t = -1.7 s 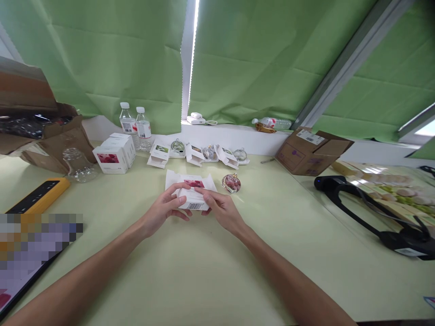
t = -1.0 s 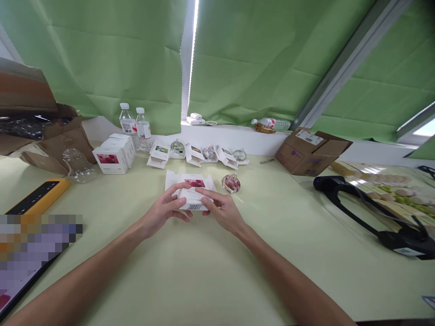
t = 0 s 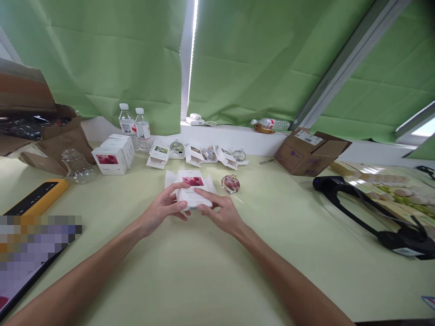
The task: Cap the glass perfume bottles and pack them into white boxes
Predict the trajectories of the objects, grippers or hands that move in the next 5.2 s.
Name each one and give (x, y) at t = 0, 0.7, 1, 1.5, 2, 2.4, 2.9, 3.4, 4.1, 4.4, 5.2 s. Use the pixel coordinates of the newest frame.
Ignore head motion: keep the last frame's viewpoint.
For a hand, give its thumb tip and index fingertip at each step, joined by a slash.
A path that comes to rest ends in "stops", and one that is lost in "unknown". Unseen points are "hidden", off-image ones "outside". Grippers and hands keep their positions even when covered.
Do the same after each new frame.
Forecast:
white box with pink flower picture: (193, 190) (193, 187) (194, 185) (193, 184) (193, 185) (193, 186) (194, 187) (193, 186) (191, 181) (192, 183) (191, 197)
left hand: (187, 202)/(191, 188) (187, 206)/(191, 186) (188, 207)/(192, 182) (188, 208)/(191, 180) (188, 205)/(191, 181) (186, 203)/(190, 189) (185, 198)/(189, 189) (183, 195)/(188, 186) (186, 198)/(176, 171) (184, 194)/(181, 177) (186, 201)/(186, 191)
right hand: (200, 208)/(196, 191) (199, 209)/(196, 188) (200, 209)/(196, 187) (200, 208)/(196, 188) (201, 207)/(196, 188) (200, 207)/(195, 191) (200, 203)/(196, 192) (199, 205)/(195, 192) (200, 201)/(198, 187) (200, 201)/(198, 188) (199, 203)/(191, 200)

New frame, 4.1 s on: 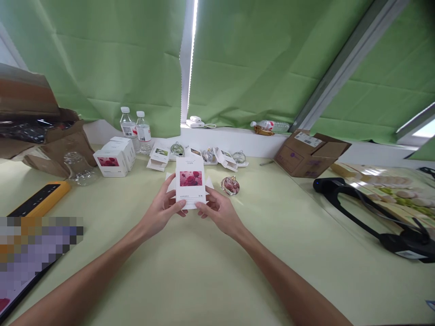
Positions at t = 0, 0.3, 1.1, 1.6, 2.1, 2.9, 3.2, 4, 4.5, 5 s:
white box with pink flower picture: (190, 183) (191, 184) (193, 196) (190, 203) (187, 216) (184, 210) (187, 212) (194, 227) (195, 244) (195, 244)
white folded cardboard insert: (171, 180) (171, 180) (171, 180) (171, 180) (171, 180) (171, 180) (171, 180) (171, 180) (188, 188) (189, 190)
left hand: (186, 200)/(176, 173) (183, 196)/(181, 179) (186, 203)/(185, 193) (176, 193)/(192, 194) (193, 215)/(189, 190) (185, 197)/(175, 176) (189, 204)/(184, 183) (188, 211)/(188, 200) (186, 210)/(184, 203) (177, 201)/(177, 196)
right hand: (199, 203)/(197, 189) (200, 203)/(197, 190) (198, 205)/(191, 202) (198, 206)/(195, 220) (198, 214)/(196, 225) (201, 201)/(195, 205) (199, 202)/(194, 200) (200, 204)/(195, 198) (211, 195)/(206, 192) (209, 199)/(208, 195)

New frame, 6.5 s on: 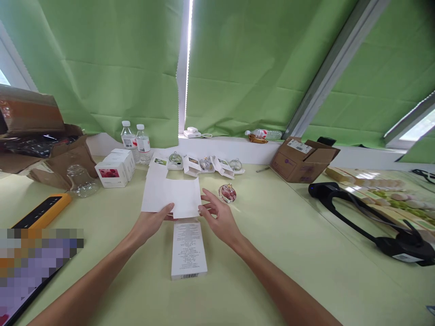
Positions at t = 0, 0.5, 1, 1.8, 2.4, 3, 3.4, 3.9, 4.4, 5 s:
white folded cardboard insert: (172, 194) (172, 195) (172, 196) (188, 196) (195, 195) (192, 197) (190, 198) stops
left hand: (176, 201)/(174, 195) (177, 202)/(176, 196) (174, 205)/(175, 205) (185, 215)/(182, 191) (182, 210)/(182, 188) (182, 210)/(180, 189) (181, 205)/(183, 193) (179, 203)/(181, 196) stops
right hand: (202, 207)/(203, 189) (203, 204)/(197, 213) (197, 209)/(191, 211) (200, 204)/(196, 209) (198, 209)/(192, 211) (198, 210)/(192, 211) (199, 210)/(191, 210) (199, 209)/(191, 208) (203, 203)/(198, 219) (201, 205)/(199, 219)

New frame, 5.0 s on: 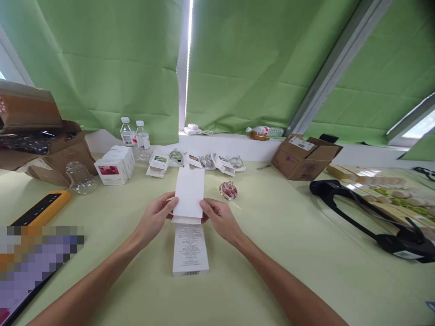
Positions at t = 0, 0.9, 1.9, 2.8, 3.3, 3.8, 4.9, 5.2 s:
left hand: (179, 199)/(183, 193) (179, 199)/(183, 194) (180, 201)/(183, 195) (183, 213)/(190, 212) (182, 212)/(187, 210) (182, 216)/(189, 215) (184, 217)/(192, 219) (182, 217)/(192, 217)
right hand: (202, 203)/(200, 217) (201, 202)/(194, 207) (200, 204)/(196, 209) (202, 201)/(199, 204) stops

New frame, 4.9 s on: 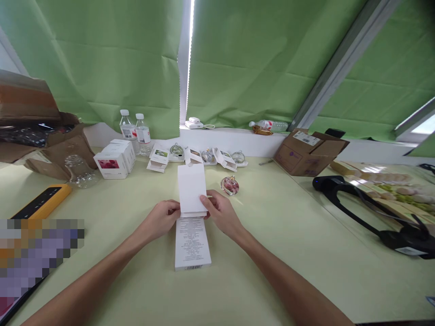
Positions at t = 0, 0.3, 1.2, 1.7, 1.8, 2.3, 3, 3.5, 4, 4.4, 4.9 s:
white box with pink flower picture: (192, 243) (193, 242) (194, 241) (196, 242) (195, 242) (189, 246) (187, 243) (186, 241) (186, 241) (187, 238) (186, 235)
left hand: (185, 211)/(193, 214) (183, 211)/(193, 212) (183, 211)/(193, 207) (185, 210)/(194, 203) (184, 211)/(194, 203) (184, 211)/(195, 202) (182, 206)/(194, 200) (183, 200)/(191, 197) (184, 201)/(191, 196) (185, 201)/(190, 195) (185, 206)/(188, 195)
right hand: (203, 197)/(199, 197) (202, 198)/(198, 199) (204, 196)/(201, 194) (208, 193)/(205, 190) (206, 196)/(203, 192) (203, 198)/(204, 194) (200, 203)/(200, 198) (199, 206)/(199, 202) (200, 203)/(199, 190) (201, 202)/(199, 194) (204, 203)/(203, 189)

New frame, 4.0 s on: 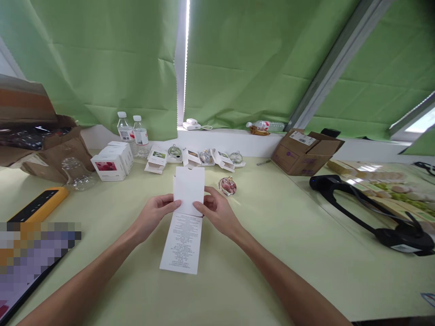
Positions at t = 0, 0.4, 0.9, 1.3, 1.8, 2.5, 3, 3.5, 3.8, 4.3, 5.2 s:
white box with pink flower picture: (182, 242) (184, 239) (182, 236) (186, 229) (195, 237) (195, 238) (194, 200) (193, 226) (190, 226) stops
white folded cardboard insert: (189, 191) (190, 190) (193, 188) (194, 195) (191, 196) (196, 215) (198, 224) (201, 217) (200, 207) (196, 199) (193, 193)
left hand: (181, 202)/(188, 197) (181, 202)/(187, 196) (181, 207)/(185, 196) (180, 213)/(183, 196) (183, 211)/(186, 196) (177, 215)/(186, 199) (174, 219)/(186, 197) (178, 224)/(187, 201) (178, 218)/(187, 201) (178, 213)/(184, 204) (178, 207)/(179, 193)
right hand: (197, 204)/(196, 191) (198, 203)/(196, 195) (200, 203)/(199, 190) (202, 207)/(202, 193) (201, 205)/(199, 198) (206, 211)/(201, 199) (205, 218)/(198, 203) (204, 219)/(199, 203) (201, 210)/(199, 202) (197, 214)/(204, 202) (200, 210)/(199, 198)

